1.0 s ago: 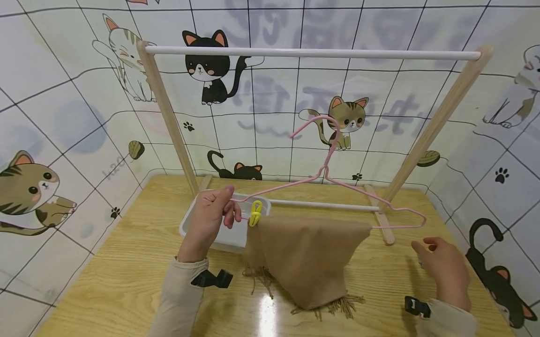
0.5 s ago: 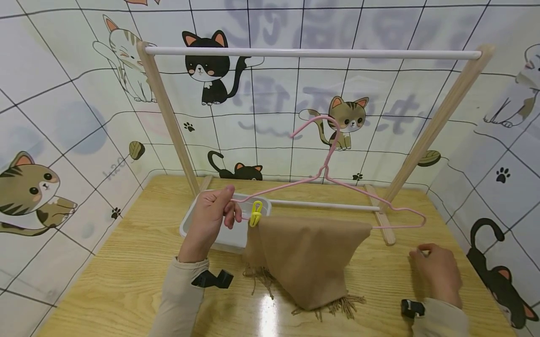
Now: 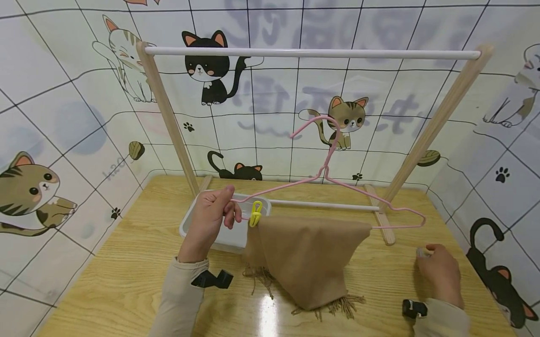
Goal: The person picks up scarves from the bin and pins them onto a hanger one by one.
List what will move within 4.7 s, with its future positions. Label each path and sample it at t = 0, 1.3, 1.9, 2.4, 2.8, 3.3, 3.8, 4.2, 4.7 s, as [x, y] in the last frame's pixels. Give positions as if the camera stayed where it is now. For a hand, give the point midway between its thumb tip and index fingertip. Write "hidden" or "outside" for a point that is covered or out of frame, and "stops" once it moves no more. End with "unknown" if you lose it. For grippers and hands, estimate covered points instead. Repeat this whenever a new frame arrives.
pink wire hanger: [324, 179] [323, 178] [323, 178] [326, 179] [322, 179] [325, 180] [326, 182] [352, 160] [358, 126]
tan fringed scarf: [305, 256] [305, 256] [305, 256] [306, 255] [303, 255] [305, 256] [306, 263] [315, 257] [316, 218]
yellow clothespin: [256, 213] [255, 213] [255, 213] [258, 213] [255, 212] [257, 212] [254, 218] [269, 199] [276, 157]
gray clothespin: [424, 253] [476, 219] [384, 226] [367, 227] [365, 223] [367, 225] [372, 238] [391, 232] [388, 202]
left hand: [234, 203] [232, 202] [233, 203] [232, 203] [229, 202] [231, 202] [233, 200] [191, 151] [178, 139]
right hand: [430, 251] [485, 215] [400, 226] [378, 228] [395, 214] [395, 201] [410, 231] [434, 226] [431, 204]

